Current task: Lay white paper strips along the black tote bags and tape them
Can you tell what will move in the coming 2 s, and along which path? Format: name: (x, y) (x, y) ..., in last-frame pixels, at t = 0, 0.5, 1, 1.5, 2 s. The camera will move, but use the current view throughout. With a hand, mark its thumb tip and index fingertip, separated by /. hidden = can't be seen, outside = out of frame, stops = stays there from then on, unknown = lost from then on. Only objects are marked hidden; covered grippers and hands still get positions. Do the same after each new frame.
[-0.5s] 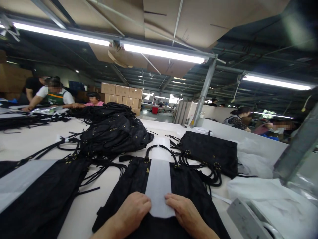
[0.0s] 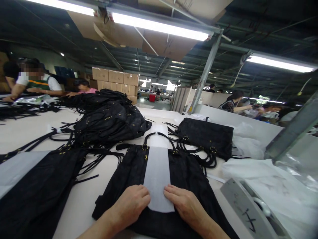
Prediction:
right hand: (173, 199)/(162, 195) (178, 210)/(163, 203) outside/(168, 214) outside/(167, 217) outside/(164, 219)

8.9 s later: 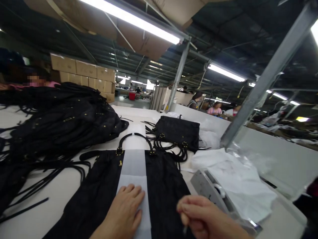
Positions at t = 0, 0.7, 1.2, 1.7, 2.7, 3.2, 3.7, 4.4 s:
white paper strip: (134, 186) (134, 179) (134, 178) (134, 179) (135, 179) (136, 178) (134, 183) (136, 171)
piece of clear tape: (184, 224) (142, 178) (142, 174) (142, 177) hidden hidden hidden hidden
piece of clear tape: hidden hidden hidden hidden hidden (271, 234) (163, 192) (123, 172)
right hand: (183, 211)/(180, 215) (141, 174)/(143, 178) (143, 171)/(146, 173) (142, 177)/(147, 169) (239, 201)/(244, 215) outside (160, 188)/(156, 190) (124, 171)/(124, 174)

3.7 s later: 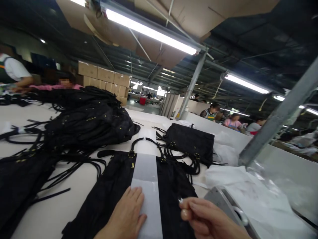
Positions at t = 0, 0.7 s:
white paper strip: (146, 187) (147, 176)
piece of clear tape: (181, 201) (136, 174)
left hand: (142, 215)/(146, 195) (149, 221)/(144, 198)
right hand: (179, 196)/(172, 198) (137, 174)/(136, 177)

